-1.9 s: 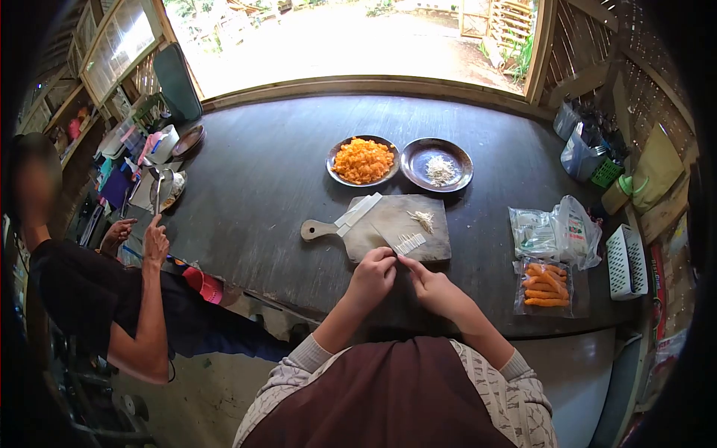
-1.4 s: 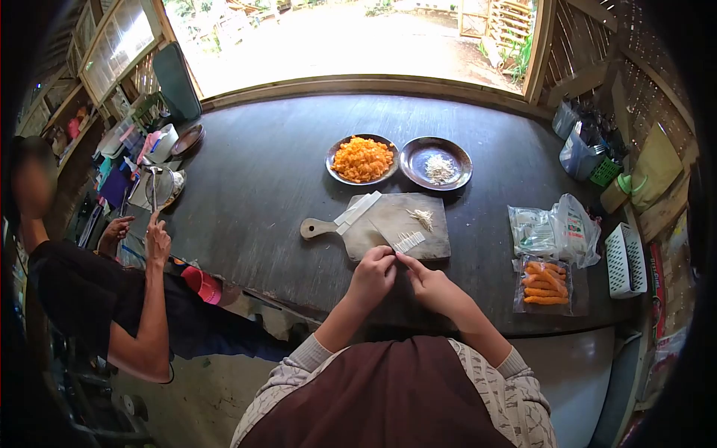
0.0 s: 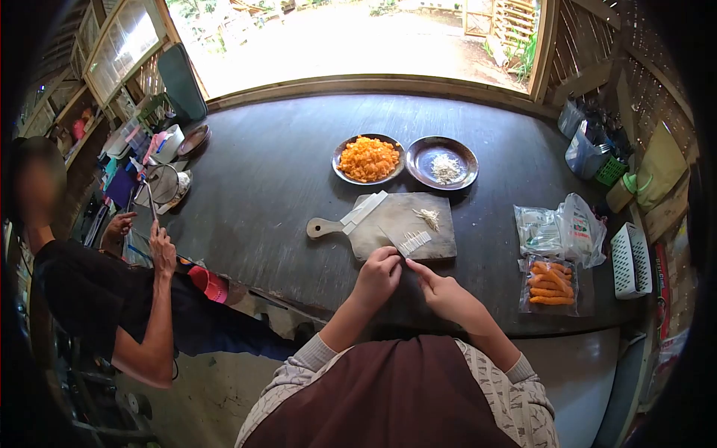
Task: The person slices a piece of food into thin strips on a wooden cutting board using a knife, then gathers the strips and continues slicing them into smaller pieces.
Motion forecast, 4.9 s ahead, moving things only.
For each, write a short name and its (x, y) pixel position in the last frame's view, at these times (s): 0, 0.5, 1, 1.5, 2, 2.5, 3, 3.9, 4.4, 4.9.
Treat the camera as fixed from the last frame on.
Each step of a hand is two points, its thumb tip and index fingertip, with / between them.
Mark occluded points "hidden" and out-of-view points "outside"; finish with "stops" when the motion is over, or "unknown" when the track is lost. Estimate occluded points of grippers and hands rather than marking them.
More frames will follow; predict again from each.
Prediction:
green-handled kitchen knife: (406, 259) (404, 257) (403, 256) (405, 257) (422, 267) (442, 240) (441, 253) (435, 267) (438, 266) (433, 269)
small white piece of food: (399, 251) (397, 251) (397, 251) (397, 251) (377, 245) (377, 240) (414, 232) (411, 243) stops
batch of thin white food strips: (416, 242) (416, 242) (416, 242) (416, 242) (416, 242) (428, 219) stops
left hand: (398, 262)/(398, 255) (398, 263)/(398, 256) (398, 262)/(398, 256) (397, 261)/(398, 252) (371, 243)/(372, 239) (376, 243)/(377, 237) (412, 237)/(413, 229) (415, 257)/(415, 250) (412, 255)/(411, 245) (414, 264)/(411, 251)
right hand: (419, 278)/(409, 258) (416, 275)/(406, 254) (414, 274)/(405, 253) (416, 271)/(408, 253) (427, 279)/(422, 264) (446, 250)/(443, 237) (448, 268)/(443, 246) (442, 287)/(441, 267) (447, 282)/(443, 261) (444, 291)/(439, 272)

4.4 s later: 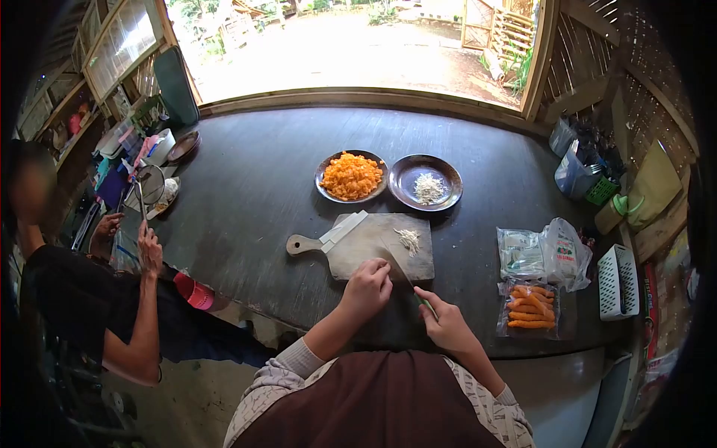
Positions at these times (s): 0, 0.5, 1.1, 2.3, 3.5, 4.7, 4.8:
green-handled kitchen knife: (413, 289) (408, 292) (408, 291) (405, 288) (402, 285) stops

